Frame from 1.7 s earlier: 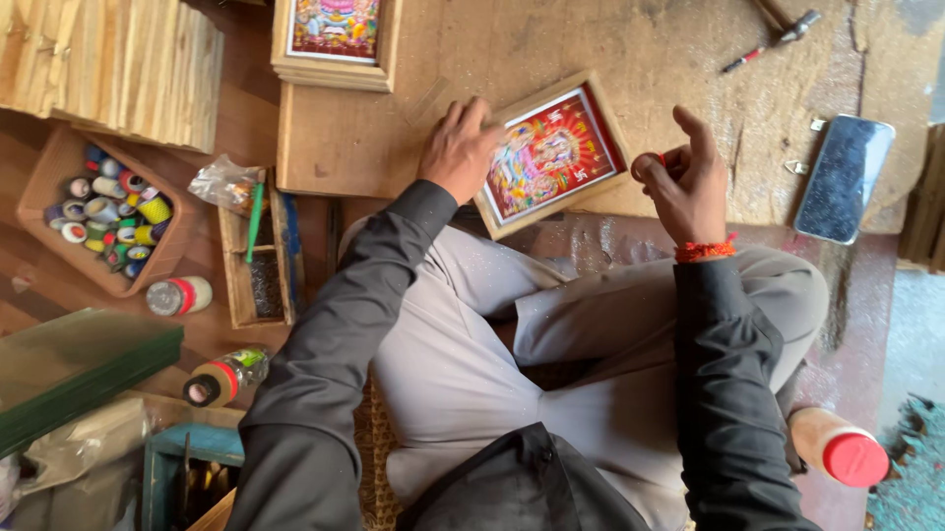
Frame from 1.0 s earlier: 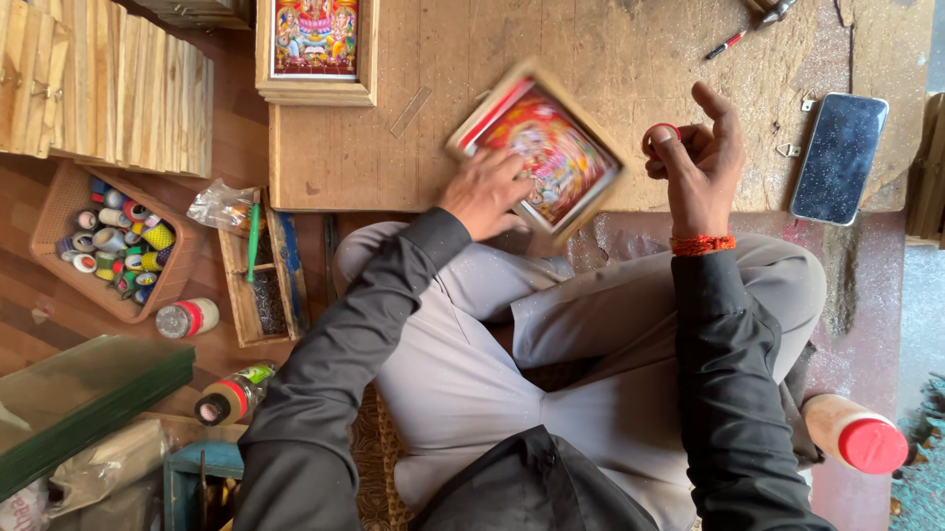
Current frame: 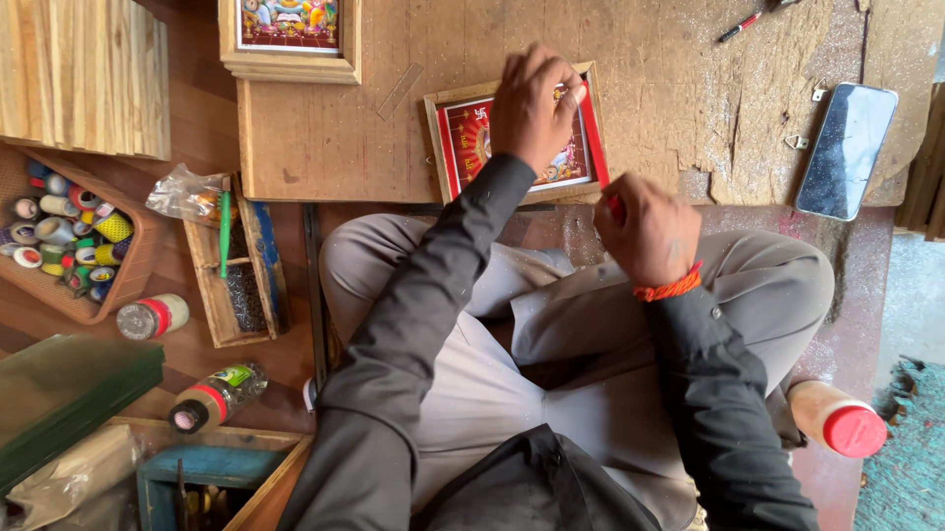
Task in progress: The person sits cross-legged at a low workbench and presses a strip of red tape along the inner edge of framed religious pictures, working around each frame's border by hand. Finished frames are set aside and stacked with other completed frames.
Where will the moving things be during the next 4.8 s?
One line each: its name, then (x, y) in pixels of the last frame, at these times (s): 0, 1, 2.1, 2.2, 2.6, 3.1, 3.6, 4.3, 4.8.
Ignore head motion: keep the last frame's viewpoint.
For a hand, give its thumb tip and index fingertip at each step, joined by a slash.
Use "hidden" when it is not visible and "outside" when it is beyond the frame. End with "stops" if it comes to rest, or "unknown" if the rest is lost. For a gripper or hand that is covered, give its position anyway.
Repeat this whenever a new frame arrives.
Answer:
small roll of red tape: (613, 209) (596, 196) (610, 172) (609, 172) (611, 178) (605, 181) (604, 188) (606, 191) (602, 197)
small clear glass strip: (399, 90) (399, 90) hidden hidden hidden hidden (565, 157) (456, 122) (380, 98)
left hand: (580, 88)/(564, 94) (575, 85)/(571, 85) (540, 89)/(561, 87) (530, 72)/(554, 67) (505, 94)/(511, 52) (405, 87)/(398, 68) (560, 154)/(571, 144) (471, 117)/(482, 98) (547, 126)/(579, 116)
right hand: (602, 200)/(614, 198) (594, 206)/(588, 173) (601, 186)/(613, 137) (601, 188)/(613, 139) (602, 193)/(611, 137) (596, 187)/(605, 140) stops

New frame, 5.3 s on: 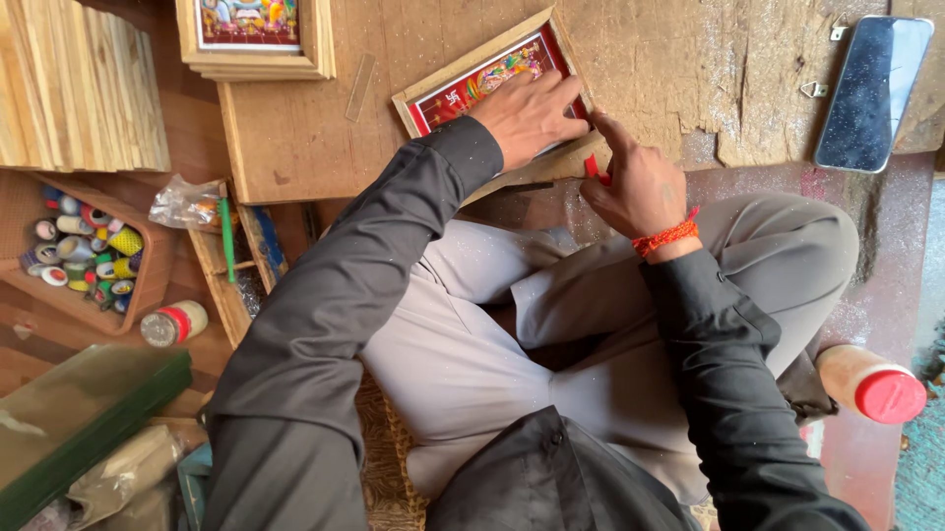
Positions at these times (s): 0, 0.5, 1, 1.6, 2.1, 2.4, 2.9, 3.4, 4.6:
wooden framed deity picture: (495, 100) (495, 109) outside outside outside outside hidden hidden hidden
wooden framed deity picture: (251, 19) (251, 19) (251, 19) outside (458, 50) (497, 137) (504, 138) (504, 124) (501, 119)
small roll of red tape: (598, 174) (631, 139) (619, 145) (609, 150) (656, 134) (664, 131) (608, 153) (610, 164) (605, 140)
left hand: (555, 126)/(579, 127) (496, 201)/(499, 171) outside outside (423, 93)/(424, 78) (505, 216)/(499, 197) (562, 148)/(565, 145) (543, 38)/(531, 42) (550, 114)/(573, 110)
right hand: (593, 183)/(594, 112) (621, 135)/(664, 67) (610, 140)/(649, 71) (602, 146)/(639, 77) (662, 121)/(720, 68) (667, 122)/(704, 75) (587, 160)/(599, 135) (605, 154)/(596, 136) (599, 154)/(601, 109)

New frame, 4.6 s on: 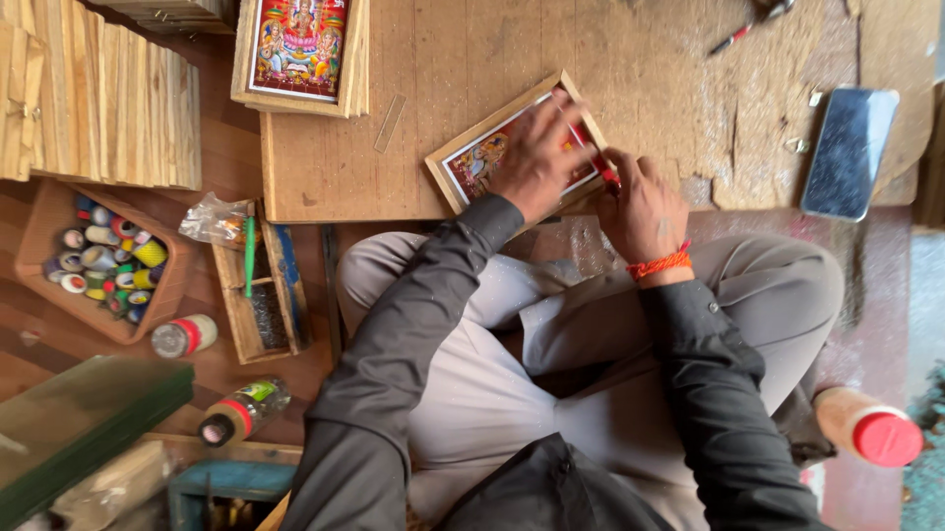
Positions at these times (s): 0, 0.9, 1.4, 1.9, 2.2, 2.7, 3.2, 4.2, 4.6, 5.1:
wooden framed deity picture: (517, 156) (521, 160) (517, 162) (516, 158) (516, 156) (517, 161) (548, 149) (503, 165) stops
small roll of red tape: (611, 178) (613, 183) (611, 183) (612, 185) (611, 187) (619, 188) (659, 166) (608, 173) (600, 224) (586, 218)
small clear glass strip: (388, 122) (388, 122) (477, 151) (569, 182) (577, 177) (449, 99) (428, 101) stops
left hand: (561, 154)/(582, 152) (534, 116)/(544, 86) (390, 141)/(379, 137) (554, 184)/(565, 170) (562, 185)/(573, 173) (451, 118)/(448, 94) (503, 195)/(512, 170) (587, 183)/(590, 176) (569, 103)/(556, 105) (566, 106)/(556, 109)
right hand: (606, 190)/(608, 151) (608, 194)/(608, 152) (608, 196)/(604, 155) (609, 197)/(605, 154) (609, 195)/(605, 149) (612, 187)/(627, 139) (655, 164)/(701, 113) (604, 179)/(627, 130) (589, 216)/(599, 213) (582, 223)/(576, 197)

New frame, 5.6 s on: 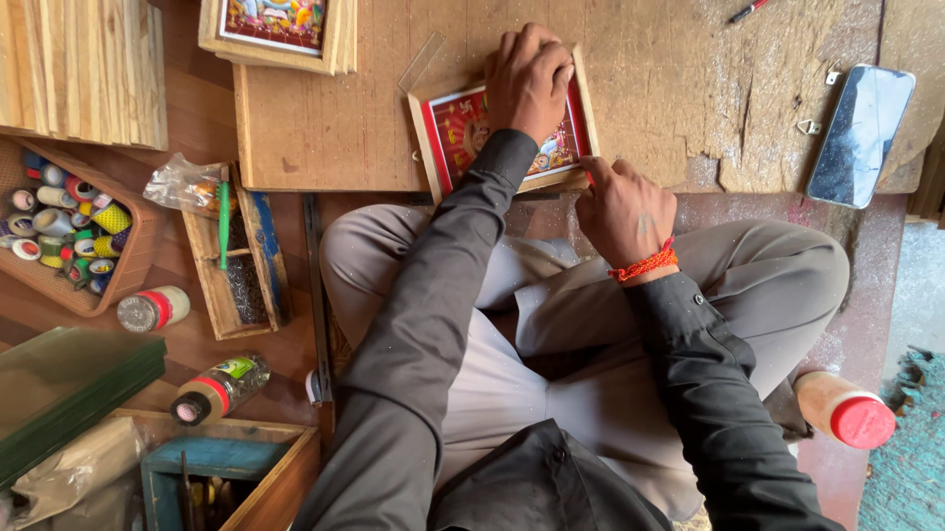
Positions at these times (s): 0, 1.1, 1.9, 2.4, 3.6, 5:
wooden framed deity picture: (503, 128) (509, 132) (501, 128) (495, 125) (497, 131) outside
small roll of red tape: (589, 183) (600, 186) (598, 179) (599, 184) (598, 197) (632, 161)
small clear glass strip: (422, 60) (422, 60) (424, 56) (560, 153) (566, 167) hidden
left hand: (566, 64)/(558, 68) (547, 152)/(579, 156) (427, 73)/(408, 60) (545, 147)/(555, 141) (551, 157)/(562, 154) outside
right hand: (592, 196)/(586, 165) (588, 195)/(598, 142) (592, 193)/(594, 139) (588, 186)/(592, 136) (590, 210)/(591, 140) (626, 159)/(666, 100)

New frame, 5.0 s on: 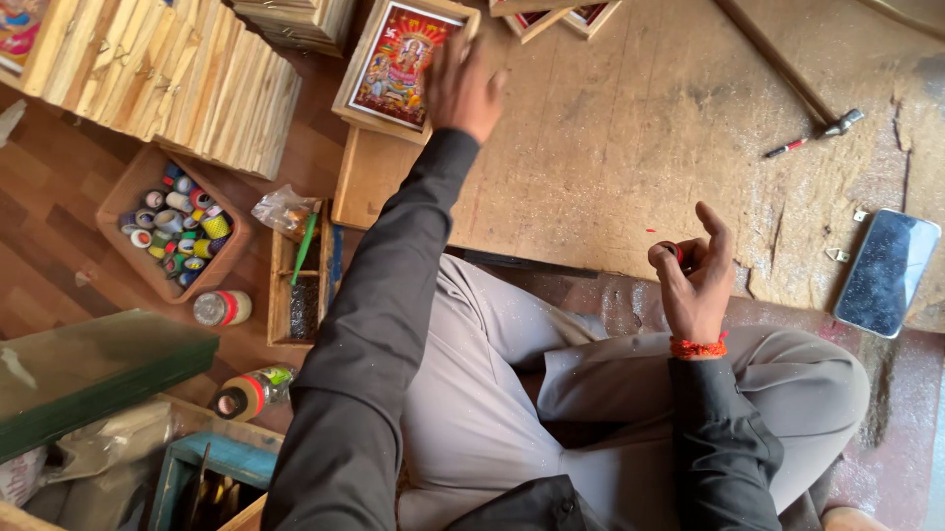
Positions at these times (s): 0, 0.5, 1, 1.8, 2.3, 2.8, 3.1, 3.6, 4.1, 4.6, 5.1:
wooden framed deity picture: (406, 66) (448, 27) (587, 115) (584, 219) (581, 215) (579, 215) (581, 217) (577, 224) (577, 216) (581, 215) (583, 209)
small roll of red tape: (667, 254) (663, 256) (694, 252) (654, 253) (666, 266) stops
small clear glass strip: hidden hidden hidden hidden hidden (454, 172) (454, 172) (454, 172) (509, 194) (568, 219) (632, 245)
left hand: (497, 72)/(479, 31) (455, 86)/(447, 76) (534, 184)/(527, 171) (625, 239)/(622, 239) (626, 164)/(616, 165) (628, 168)/(614, 172) (623, 161)/(611, 155) (629, 204)/(638, 213) (610, 168)/(625, 160) (452, 175)/(450, 162) (621, 237)/(631, 229)
right hand: (662, 251)/(702, 208) (655, 253)/(696, 208) (692, 245)/(746, 210) (644, 255)/(683, 207) (661, 258)/(658, 244) (661, 262)/(653, 237) (659, 265)/(653, 238) (645, 264)/(664, 226) (645, 264)/(663, 226) (649, 264)/(663, 224) (654, 267)/(665, 222)

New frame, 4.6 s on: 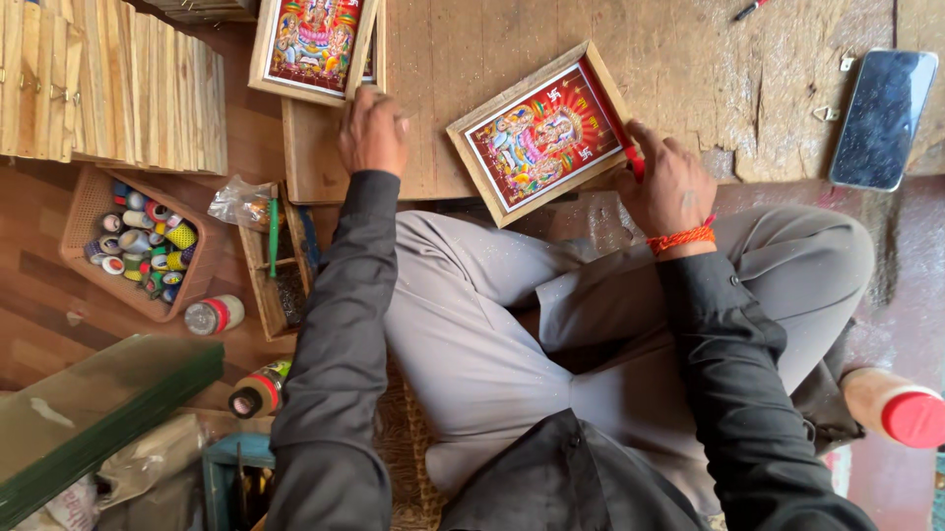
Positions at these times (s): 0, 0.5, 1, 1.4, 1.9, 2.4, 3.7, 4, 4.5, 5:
small roll of red tape: (635, 165) (638, 165) (634, 161) (644, 164) (671, 137) (631, 136) (612, 175) stops
small clear glass strip: (531, 142) (603, 154) (544, 108) (498, 71) (441, 26) stops
left hand: (401, 124)/(394, 110) (590, 149)/(599, 137) (593, 135)/(603, 128) (508, 103)/(522, 72) (514, 198)/(516, 165) (594, 191)/(585, 166) (577, 77)/(565, 82) (572, 69)/(557, 60) (571, 155)/(591, 164) (549, 87)/(576, 68)
right hand: (625, 171)/(632, 124) (630, 173)/(633, 121) (638, 178)/(632, 119) (629, 163)/(647, 109) (666, 136)/(706, 82) (621, 140)/(659, 85) (610, 177)/(602, 153) (608, 181)/(603, 150) (609, 193)/(612, 133) (614, 190)/(616, 132)

